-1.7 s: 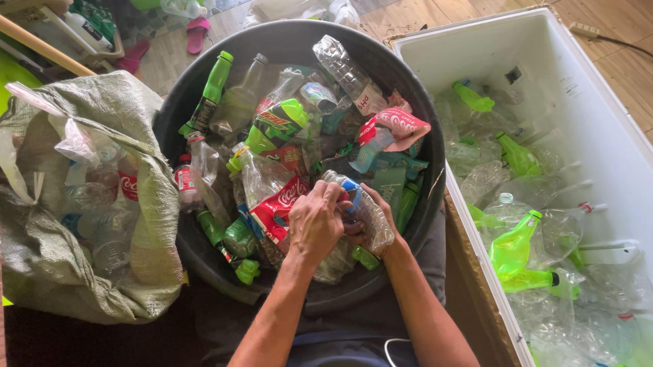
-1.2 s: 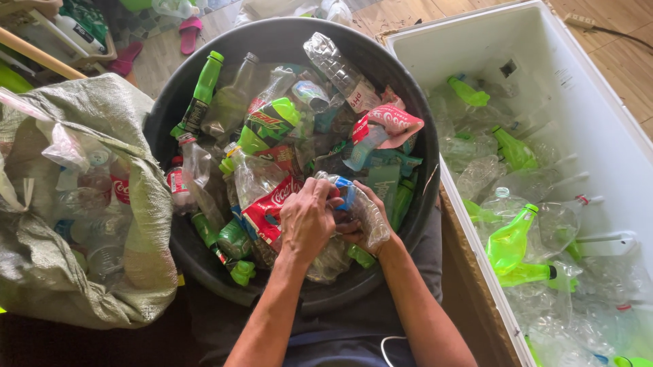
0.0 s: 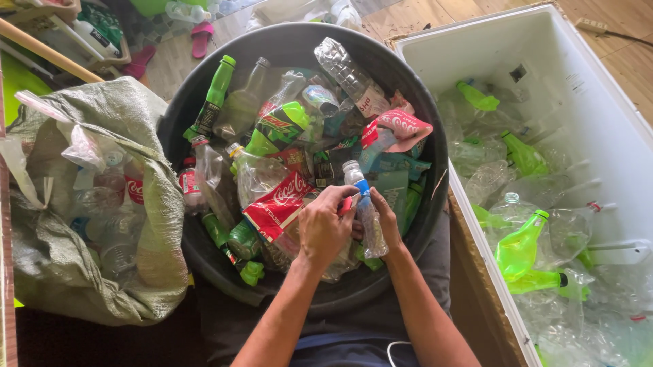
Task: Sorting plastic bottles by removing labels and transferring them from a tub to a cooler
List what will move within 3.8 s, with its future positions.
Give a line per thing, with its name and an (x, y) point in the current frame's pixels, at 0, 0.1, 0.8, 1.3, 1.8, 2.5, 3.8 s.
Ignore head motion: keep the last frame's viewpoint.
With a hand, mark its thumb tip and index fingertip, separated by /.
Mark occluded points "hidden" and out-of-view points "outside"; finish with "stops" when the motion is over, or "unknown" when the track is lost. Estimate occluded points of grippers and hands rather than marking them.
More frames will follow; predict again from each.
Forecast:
small clear water bottle: (366, 211) (367, 212) (361, 217) (362, 218) (367, 214) (366, 215) (366, 196)
blue bottle label: (361, 188) (363, 189) (364, 200) (364, 202) (369, 199) (367, 201) (341, 192)
red utility knife: (346, 206) (347, 208) (351, 208) (344, 208) (350, 209) (341, 201) (306, 194)
left hand: (356, 204)/(357, 193) (356, 206)/(361, 193) (358, 211)/(356, 206) (356, 209)/(360, 217) (366, 208)/(362, 212) (353, 199)/(360, 208) (321, 193)/(317, 189)
right hand: (375, 183)/(362, 208) (379, 182)/(365, 208) (369, 194)/(355, 206) (374, 196)/(362, 213) (367, 195)/(358, 193) (380, 192)/(367, 211) (383, 189)/(377, 182)

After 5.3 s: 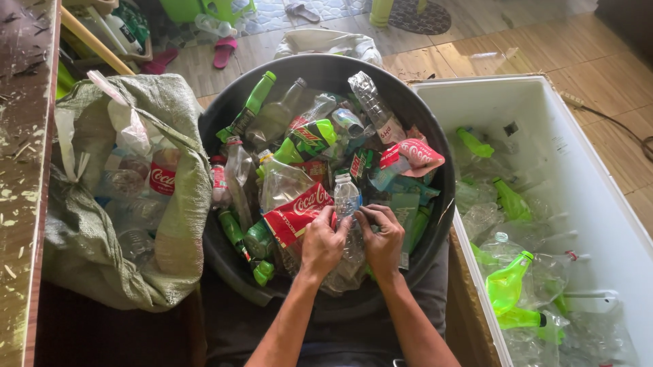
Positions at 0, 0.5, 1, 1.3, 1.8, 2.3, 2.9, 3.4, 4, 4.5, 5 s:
small clear water bottle: (349, 216) (348, 215) (350, 214) (347, 217) (347, 219) (345, 215) (350, 221) (363, 215) (355, 224) (358, 220) (377, 216)
blue bottle label: (348, 206) (348, 207) (356, 205) (364, 207) (367, 202) (360, 198) (341, 198) hidden hidden hidden hidden
red utility knife: (334, 218) (334, 219) (335, 222) (326, 222) (339, 218) (350, 215) (315, 208) (323, 211) (336, 212) (332, 209) (350, 217)
left hand: (350, 219)/(348, 212) (351, 221)/(348, 215) (353, 224)/(351, 213) (344, 223)/(345, 213) (340, 217)/(324, 199) (363, 216)/(355, 215) (332, 207)/(328, 201) (344, 205)/(340, 200) (358, 213)/(358, 213) (358, 211)/(352, 208) (374, 217)/(370, 214)
right hand: (356, 212)/(359, 209) (357, 212)/(359, 209) (363, 211)/(367, 199) (355, 216)/(364, 187) (351, 220)/(351, 213) (359, 227)/(352, 224) (364, 221)/(361, 213) (376, 217)/(373, 206) (356, 226)/(354, 215) (354, 231)/(353, 227) (385, 221)/(380, 214)

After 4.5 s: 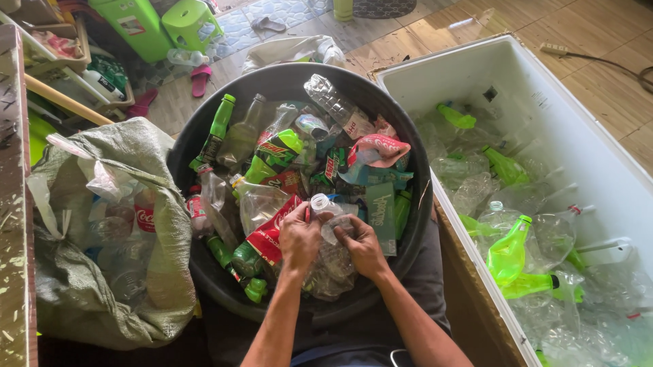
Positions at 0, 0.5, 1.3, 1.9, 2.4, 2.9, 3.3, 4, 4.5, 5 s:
small clear water bottle: (335, 219) (350, 213) (441, 215) (518, 250) (516, 264) (498, 251) stops
red utility knife: (307, 214) (325, 218) (420, 210) (495, 248) (501, 261) (501, 263) (507, 238) (389, 202) (345, 199) (319, 195)
small green Mountain Dew bottle: (401, 212) (401, 212) (401, 212) (401, 212) (401, 212) (401, 212) (401, 212) (401, 212) (401, 212) (380, 183)
left hand: (333, 211)/(328, 209) (347, 213)/(345, 210) (440, 210)/(438, 206) (504, 259)/(495, 247) (514, 269)/(502, 259) (502, 277)/(495, 266) (510, 250)/(505, 240) (391, 215)/(384, 200) (346, 209)/(346, 199) (328, 196)/(326, 180)
right hand: (335, 230)/(333, 227) (362, 215)/(356, 209) (452, 222)/(452, 211) (527, 262)/(529, 256) (539, 277)/(541, 275) (529, 262)/(525, 261) (504, 246)/(501, 237) (399, 238)/(406, 219) (384, 227)/(378, 185) (369, 190)/(386, 174)

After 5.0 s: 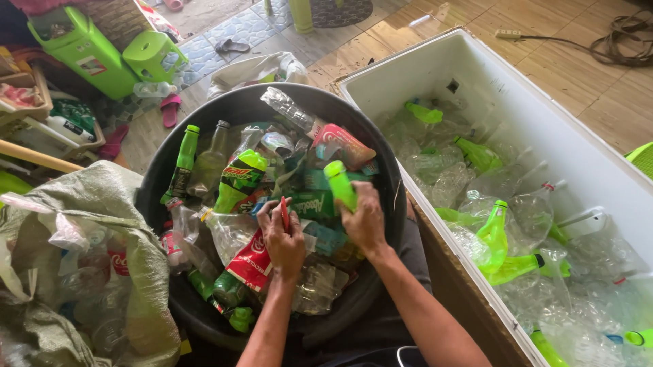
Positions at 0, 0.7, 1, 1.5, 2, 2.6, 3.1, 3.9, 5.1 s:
red utility knife: (285, 214) (285, 217) (325, 227) (329, 221) (337, 215) (347, 210) stops
small green Mountain Dew bottle: (345, 194) (347, 197) (354, 205) (352, 194) (355, 199) (355, 195) (353, 199) stops
green and black Mountain Dew label: hidden (342, 216) (351, 221) (347, 205) (352, 208) stops
left hand: (294, 214)/(290, 199) (293, 215)/(290, 200) (332, 225)/(332, 210) (348, 221)/(341, 203) (345, 219)/(343, 210) (349, 220)/(345, 218) (346, 222)/(343, 225) stops
right hand: (336, 202)/(350, 184) (340, 189)/(347, 179) (356, 185)/(350, 184) (357, 191)/(348, 185) (358, 182)/(355, 189) (359, 185)/(355, 188) (356, 188)/(353, 194) stops

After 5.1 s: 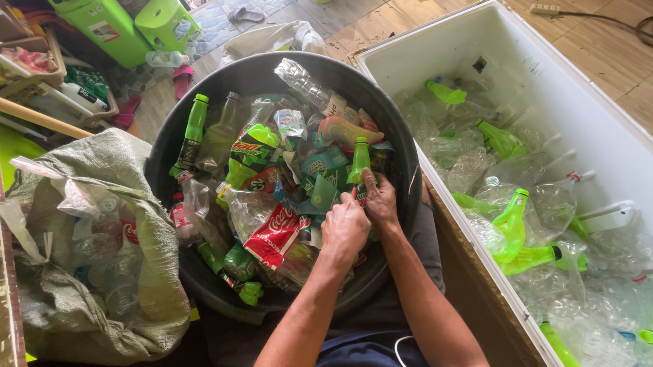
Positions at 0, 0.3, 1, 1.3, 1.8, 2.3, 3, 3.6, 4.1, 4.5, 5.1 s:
red utility knife: (354, 193) (355, 200) (352, 214) (350, 218) (350, 225) (348, 247) (348, 229) (343, 223) (324, 214) (325, 201) (305, 201)
small green Mountain Dew bottle: (360, 178) (362, 179) (360, 186) (359, 189) (360, 192) (365, 186) (362, 186) (361, 187) (353, 184) (352, 188) (340, 188)
green and black Mountain Dew label: (360, 191) (360, 194) (358, 198) (357, 200) (358, 201) (362, 195) (361, 195) (361, 197) (353, 201) (355, 207) (346, 208)
left hand: (353, 204)/(351, 209) (354, 209)/(352, 214) (353, 226)/(350, 229) (352, 229)/(349, 233) (351, 237)/(349, 241) (349, 257)/(344, 260) (347, 242)/(339, 219) (344, 233)/(343, 220) (345, 215)/(324, 206) (337, 204)/(333, 210) (321, 205)/(319, 206)
right hand: (364, 169)/(360, 178) (366, 168)/(362, 177) (366, 169)/(361, 176) (364, 169)/(360, 176) (364, 169)/(360, 176) (375, 167)/(367, 176) (376, 167)/(365, 176) (375, 168)/(363, 177) (348, 183)/(356, 172) (344, 191)/(352, 179) (341, 192)/(346, 173)

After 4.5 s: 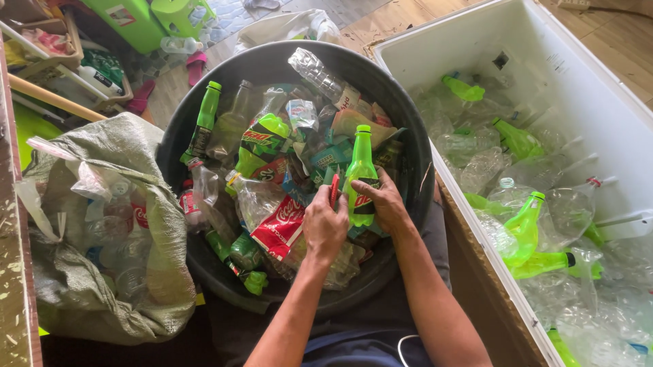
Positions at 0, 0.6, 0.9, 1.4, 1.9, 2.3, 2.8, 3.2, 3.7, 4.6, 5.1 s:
red utility knife: (334, 190) (314, 189) (316, 191) (315, 192) (311, 192) (302, 191) (307, 191) (297, 192) (297, 193) (297, 191) (301, 195)
small green Mountain Dew bottle: (361, 177) (349, 176) (342, 180) (340, 178) (335, 180) (331, 177) (327, 170) (323, 175) (327, 176) (327, 180) (334, 176)
green and black Mountain Dew label: (363, 197) (355, 197) (350, 196) (347, 196) (354, 182) (349, 191) (345, 189) (347, 188) (313, 193) (315, 194) (321, 191)
left hand: (346, 193)/(341, 199) (329, 193)/(328, 194) (338, 190)/(330, 192) (334, 191)/(328, 196) (329, 190)/(326, 193) (315, 186)/(319, 193) (318, 188)/(320, 192) (309, 188)/(314, 193) (314, 191)/(315, 196) (315, 192)/(314, 195) (319, 194)/(320, 196)
right hand: (353, 180)/(361, 169) (350, 181)/(356, 162) (343, 189)/(349, 161) (342, 192)/(347, 156) (344, 188)/(343, 177) (346, 188)/(348, 186) (337, 193)/(345, 193) (352, 192)/(351, 194) (355, 183)/(353, 177) (346, 183)/(347, 179) (320, 207)/(341, 172)

